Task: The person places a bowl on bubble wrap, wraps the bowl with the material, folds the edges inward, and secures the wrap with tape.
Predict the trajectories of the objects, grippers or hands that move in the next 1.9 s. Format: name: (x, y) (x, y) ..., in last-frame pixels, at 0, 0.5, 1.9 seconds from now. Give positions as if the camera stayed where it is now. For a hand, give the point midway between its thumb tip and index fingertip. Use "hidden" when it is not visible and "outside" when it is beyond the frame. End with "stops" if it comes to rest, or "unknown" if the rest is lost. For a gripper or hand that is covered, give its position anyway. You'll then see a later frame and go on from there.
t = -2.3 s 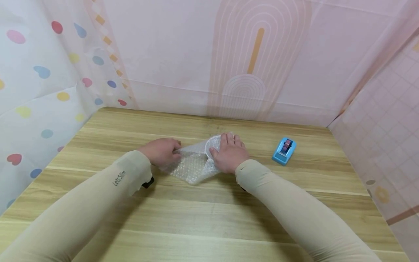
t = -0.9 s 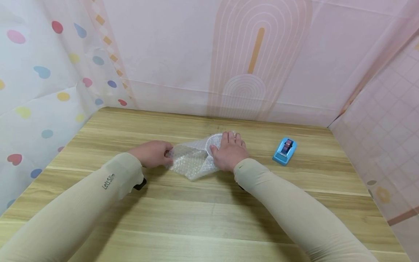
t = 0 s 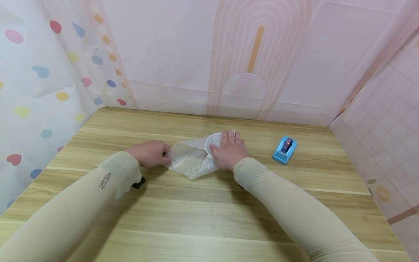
left hand: (159, 163) (158, 160) (170, 147)

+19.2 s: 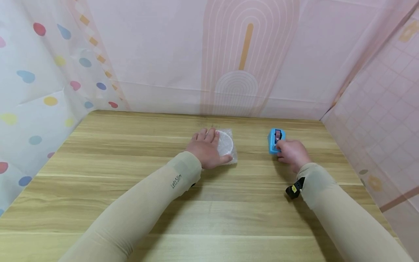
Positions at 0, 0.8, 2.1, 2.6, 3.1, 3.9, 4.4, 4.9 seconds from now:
right hand: (267, 147) (267, 150) (266, 153) (267, 153) (267, 153) (267, 156) stops

